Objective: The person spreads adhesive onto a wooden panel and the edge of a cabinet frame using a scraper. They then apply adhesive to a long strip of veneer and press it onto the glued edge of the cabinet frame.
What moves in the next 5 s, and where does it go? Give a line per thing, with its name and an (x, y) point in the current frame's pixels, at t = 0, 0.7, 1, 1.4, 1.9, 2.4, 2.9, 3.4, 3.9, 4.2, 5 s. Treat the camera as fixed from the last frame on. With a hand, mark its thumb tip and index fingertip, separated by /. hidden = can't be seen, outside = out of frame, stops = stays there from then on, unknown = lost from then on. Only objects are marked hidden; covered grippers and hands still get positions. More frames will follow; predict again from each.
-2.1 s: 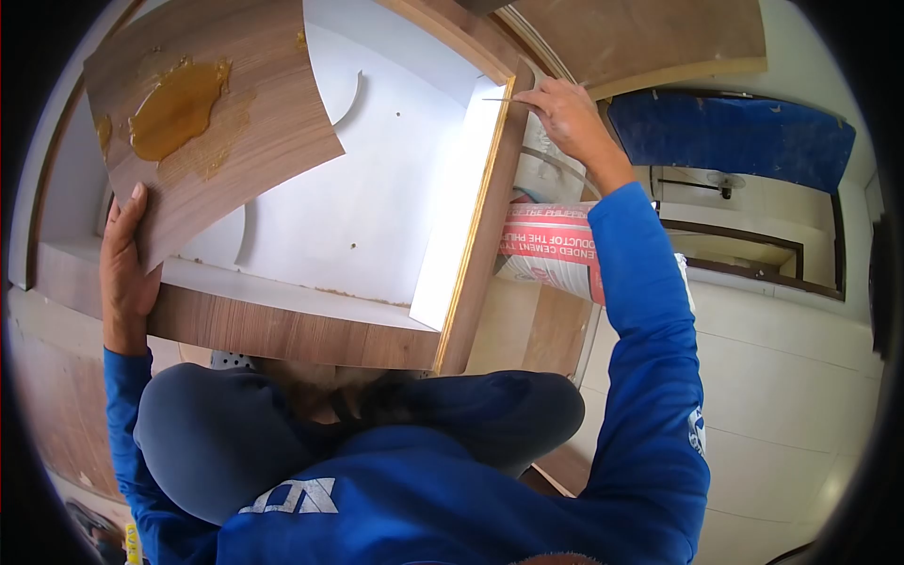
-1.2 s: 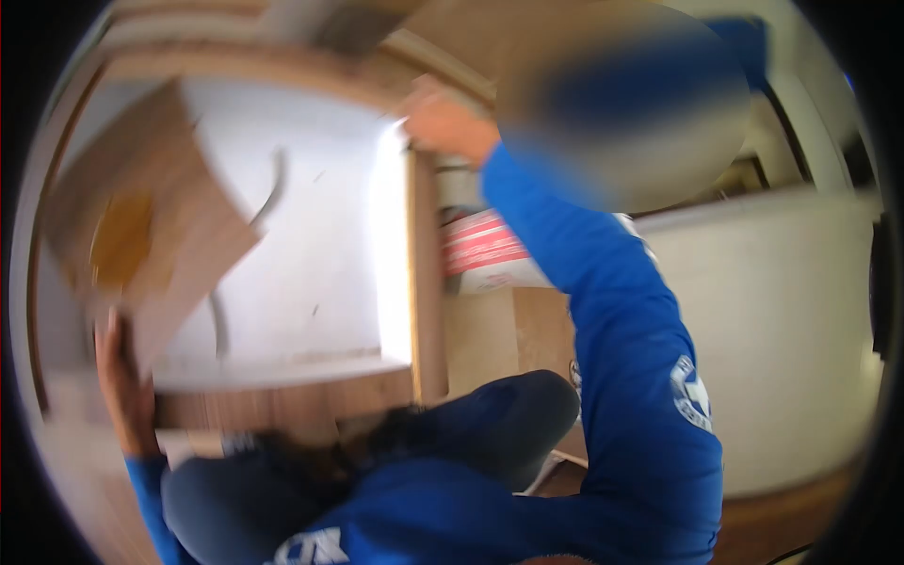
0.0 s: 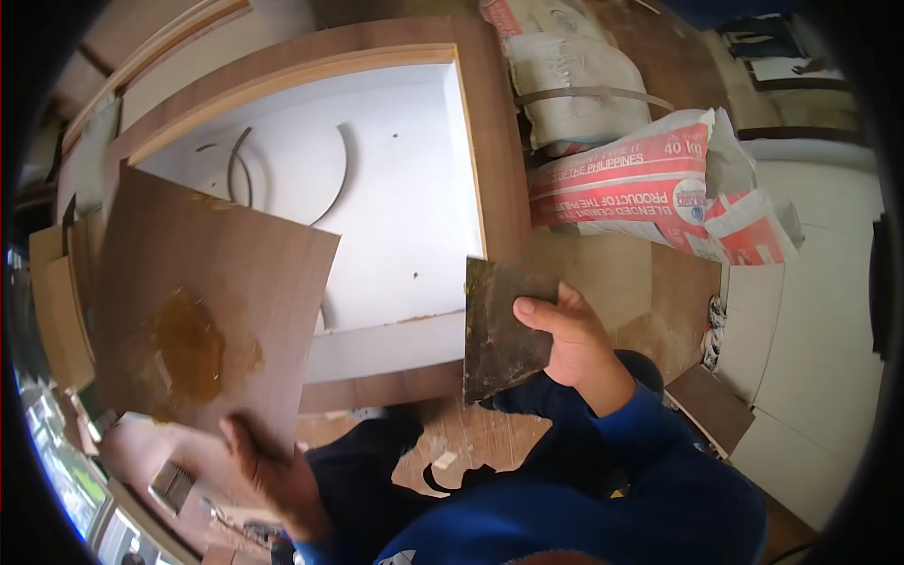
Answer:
wood-grain laminate panel with glue puddle: (209, 314) outside hidden hidden hidden hidden (101, 355) (119, 303) (121, 287) (123, 292) (114, 314)
flat dark scraper: (506, 328) (768, 543) outside (722, 555) outside outside (223, 435) (230, 419) (275, 449) (272, 462) (250, 454)
long curved veneer strip: (243, 169) (243, 169) (243, 169) (243, 169) (243, 169) (243, 169) (243, 169) (243, 169) (243, 169) (243, 169) (215, 158)
left hand: (222, 426)/(229, 403) outside unknown

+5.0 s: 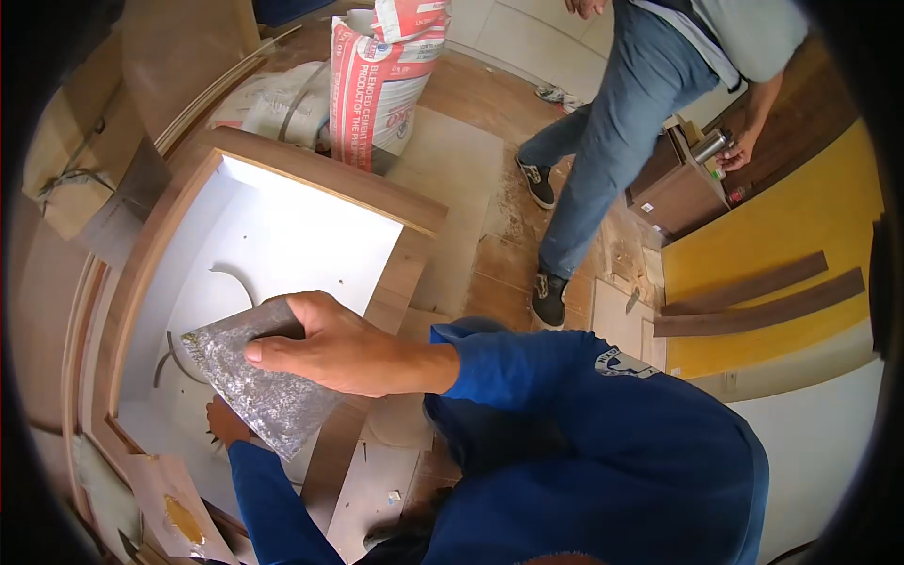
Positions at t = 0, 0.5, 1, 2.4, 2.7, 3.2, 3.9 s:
flat dark scraper: (261, 379) (263, 409) (219, 540) (232, 534) stops
long curved veneer strip: (164, 362) (132, 461) hidden (244, 426) (239, 407) (245, 402) (252, 396)
right hand: (250, 353)/(247, 337) (224, 385)/(218, 349) (203, 541)/(196, 523) (128, 368)/(131, 375) (141, 364)/(145, 372) unknown

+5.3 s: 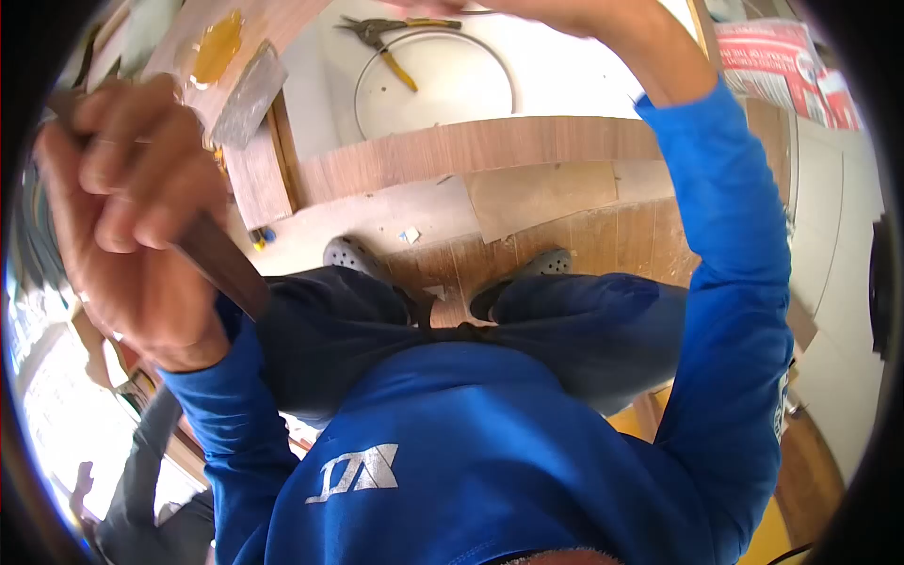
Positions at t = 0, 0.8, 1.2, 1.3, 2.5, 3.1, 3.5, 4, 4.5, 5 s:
flat dark scraper: (250, 96) (250, 96) (250, 96) (250, 96) (245, 107) (218, 19) outside (213, 21) outside (243, 1)
long curved veneer strip: (219, 261) (194, 504) (246, 490) (278, 454) (227, 332) (282, 195) (274, 236) (247, 272) (260, 213) (271, 208)
right hand: outside (521, 104)/(515, 93) (517, 121)/(514, 106) (514, 125)/(514, 110) (247, 100)/(231, 100) (205, 34)/(215, 25) outside (194, 17)/(194, 7) outside (205, 6)/outside

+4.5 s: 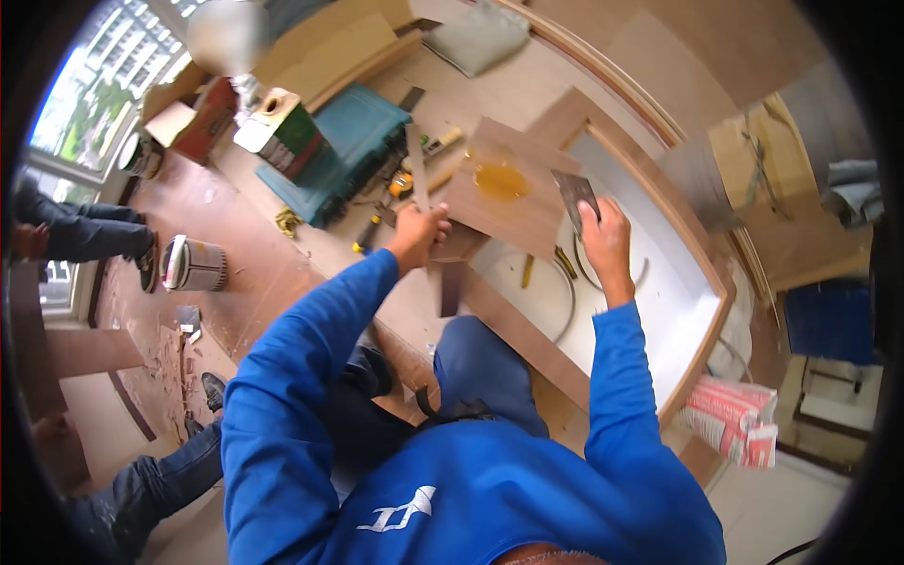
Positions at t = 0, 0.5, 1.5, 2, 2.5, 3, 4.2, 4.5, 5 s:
flat dark scraper: (575, 198) (554, 198) (550, 176) (225, 243) (158, 292) (164, 280) (216, 262) (242, 254) (395, 275)
long curved veneer strip: (435, 261) (442, 267) (445, 324) (280, 364) (228, 355) (181, 317) (272, 377) (306, 396) (368, 405)
long pale wooden batten: (367, 72) (367, 72) (367, 72) (367, 72) (367, 72) (352, 84) (545, 225) (613, 293) (588, 269)
left hand: (447, 201)/(438, 207) (439, 194)/(435, 202) (461, 192)/(452, 194) (212, 288)/(209, 288) (153, 320)/(154, 307) (148, 302)/(153, 295) unknown
right hand: (584, 200)/(589, 205) (569, 197)/(571, 201) (547, 192)/(546, 184) (359, 161)/(351, 170) (358, 72)/(362, 78) (357, 66)/(361, 68) unknown

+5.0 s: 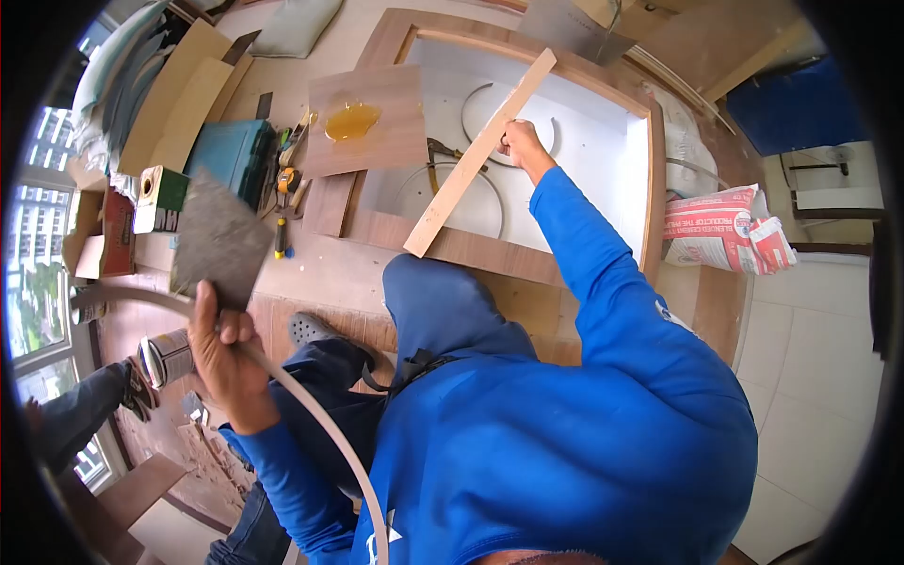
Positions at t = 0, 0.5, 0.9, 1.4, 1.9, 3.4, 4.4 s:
flat dark scraper: (219, 243) (440, 195) (461, 186) (368, 127) (357, 139) (510, 129) (478, 161)
long curved veneer strip: (275, 371) (397, 290) (441, 292) (346, 233) (371, 220) (440, 218) (425, 244)
long pale wooden batten: (480, 151) (489, 133) stops
left hand: (200, 279)/(205, 295) (406, 192)/(394, 200) (429, 199)/(423, 208) (320, 174)/(320, 175) (332, 165)/(335, 166) (453, 191)/(450, 182) (456, 187)/(450, 178)
right hand: (502, 114)/(497, 120) (506, 165)/(468, 163) (479, 191)/(464, 179) (387, 125)/(379, 126) (378, 141)/(374, 139) (525, 133)/(520, 126) (495, 175)/(486, 165)

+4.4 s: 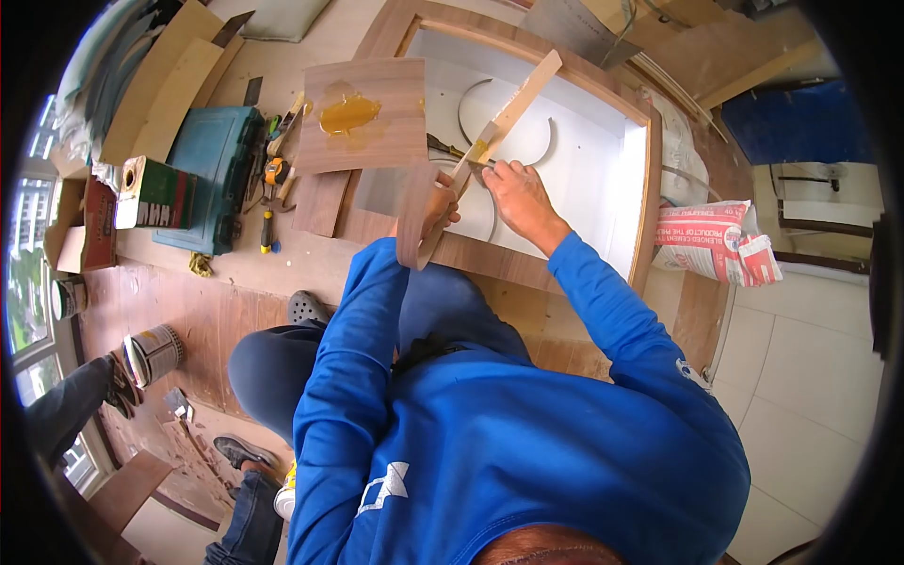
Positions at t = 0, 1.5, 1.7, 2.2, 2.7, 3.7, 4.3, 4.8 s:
flat dark scraper: (480, 165) (520, 109) (496, 147) (499, 127) (485, 150) (493, 128) (503, 137) (475, 159)
long curved veneer strip: (421, 247) (432, 227) (432, 231) (436, 226) (427, 237) (432, 213) (442, 198) (433, 182)
left hand: (455, 190)/(449, 180) (448, 198)/(447, 179) (450, 196)/(447, 177) (447, 199)/(448, 177) (433, 214)/(434, 203) (440, 194)/(444, 185) (444, 184)/(449, 178) (437, 176)/(440, 162)
right hand: (497, 181)/(489, 169) (532, 120)/(534, 119) (513, 149)/(514, 148) (518, 134)/(515, 133) (504, 154)/(503, 155) (509, 132)/(510, 129) (519, 140)/(519, 138) (499, 167)/(497, 168)

